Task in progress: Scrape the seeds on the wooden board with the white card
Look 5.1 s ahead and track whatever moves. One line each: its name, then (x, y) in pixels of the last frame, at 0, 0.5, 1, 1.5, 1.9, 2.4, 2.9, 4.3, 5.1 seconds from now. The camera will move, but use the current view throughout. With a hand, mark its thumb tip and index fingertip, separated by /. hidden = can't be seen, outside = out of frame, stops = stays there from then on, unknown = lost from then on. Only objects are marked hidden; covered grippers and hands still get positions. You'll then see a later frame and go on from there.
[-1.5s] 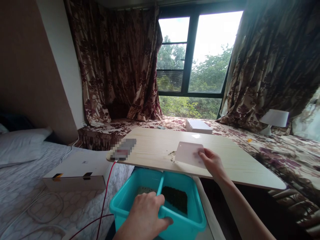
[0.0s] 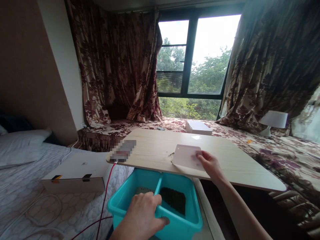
white plastic scraper card: (188, 157) (185, 155) (183, 161) (189, 160) (188, 156) (189, 159) (187, 160) (190, 164) (187, 155)
teal two-compartment bin: (157, 204) (156, 204) (151, 202) stops
left hand: (164, 220)/(157, 213) (164, 220)/(158, 212) (159, 214)/(153, 209) stops
right hand: (196, 153)/(194, 152) (194, 152)/(191, 151) (192, 157)/(189, 155) (197, 157)/(196, 155) (196, 155)/(194, 152) (198, 157)/(196, 155) (196, 157)/(193, 155) (199, 161)/(196, 159) (196, 153)/(194, 152)

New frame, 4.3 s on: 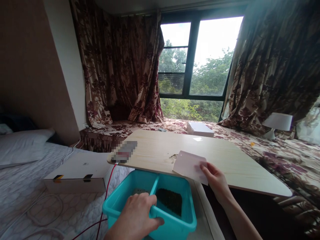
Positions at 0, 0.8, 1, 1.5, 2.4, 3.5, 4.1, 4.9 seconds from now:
white plastic scraper card: (191, 167) (188, 158) (190, 159) (187, 158) (186, 161) (186, 158) (185, 158) (182, 164)
right hand: (200, 164)/(198, 161) (197, 156)/(195, 154) (198, 156)/(195, 154) (196, 155)/(193, 154) (195, 158)/(192, 156) (195, 155)/(192, 153) (195, 155)/(192, 154) (191, 160)/(188, 158)

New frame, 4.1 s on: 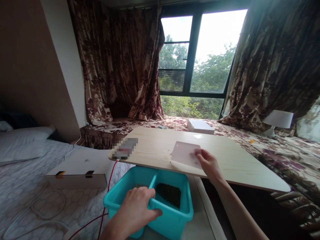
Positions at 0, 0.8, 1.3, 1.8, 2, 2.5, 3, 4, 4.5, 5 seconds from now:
white plastic scraper card: (186, 155) (183, 160) (207, 157) (201, 161) (200, 162) (193, 164) (185, 165) (200, 149) (193, 150) (193, 151)
teal two-compartment bin: (150, 199) (150, 198) (185, 204) (181, 202) (185, 204) (184, 203) (182, 201) (178, 205) (177, 209) (177, 209)
left hand: (157, 211)/(151, 205) (157, 210)/(152, 204) (196, 230)/(182, 213) (193, 222)/(180, 205) (199, 221)/(184, 207) (197, 226)/(184, 210) (194, 225)/(183, 212) (182, 230)/(176, 220) (183, 239)/(176, 223) (184, 239)/(177, 225)
right hand: (196, 152)/(193, 151) (192, 156)/(189, 155) (217, 156)/(215, 152) (209, 161)/(207, 158) (208, 162)/(207, 160) (201, 164)/(199, 161) (193, 165)/(191, 164) (208, 149)/(206, 148) (201, 149)/(199, 148) (203, 150)/(200, 149)

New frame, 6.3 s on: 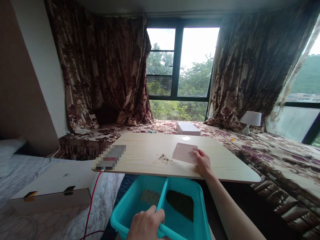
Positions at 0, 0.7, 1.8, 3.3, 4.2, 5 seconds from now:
teal two-compartment bin: (161, 209) (154, 209) stops

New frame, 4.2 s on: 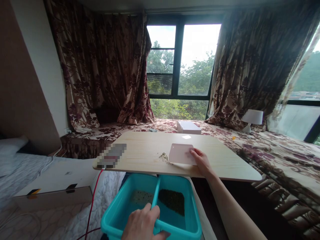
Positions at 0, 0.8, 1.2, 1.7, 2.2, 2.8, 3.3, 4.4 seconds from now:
white plastic scraper card: (182, 154) (185, 155) (183, 154) (183, 156) (193, 166) (181, 164) (187, 161) (183, 158)
right hand: (190, 150)/(188, 150) (193, 150)/(191, 150) (191, 150)/(189, 150) (191, 150)/(189, 150) (204, 162)/(202, 160) (190, 161)/(188, 160) (195, 159)/(194, 156) (190, 157)/(189, 155)

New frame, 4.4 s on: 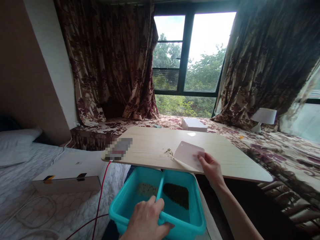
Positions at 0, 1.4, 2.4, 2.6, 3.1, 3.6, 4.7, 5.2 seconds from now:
white plastic scraper card: (190, 155) (188, 155) (180, 158) (187, 159) (196, 155) (190, 163) (187, 156) (182, 161)
teal two-compartment bin: (159, 202) (159, 201) (149, 199) (151, 200) (184, 204) (183, 202) stops
left hand: (166, 222)/(161, 216) (165, 224)/(162, 216) (155, 211)/(151, 210) (159, 211)/(154, 209) (201, 225)/(187, 210) (198, 225)/(186, 209) stops
right hand: (197, 154)/(196, 152) (196, 153)/(195, 150) (189, 155)/(187, 153) (197, 157)/(194, 153) (205, 155)/(203, 152) (199, 160)/(198, 158) (195, 154)/(194, 152) (191, 157)/(189, 156)

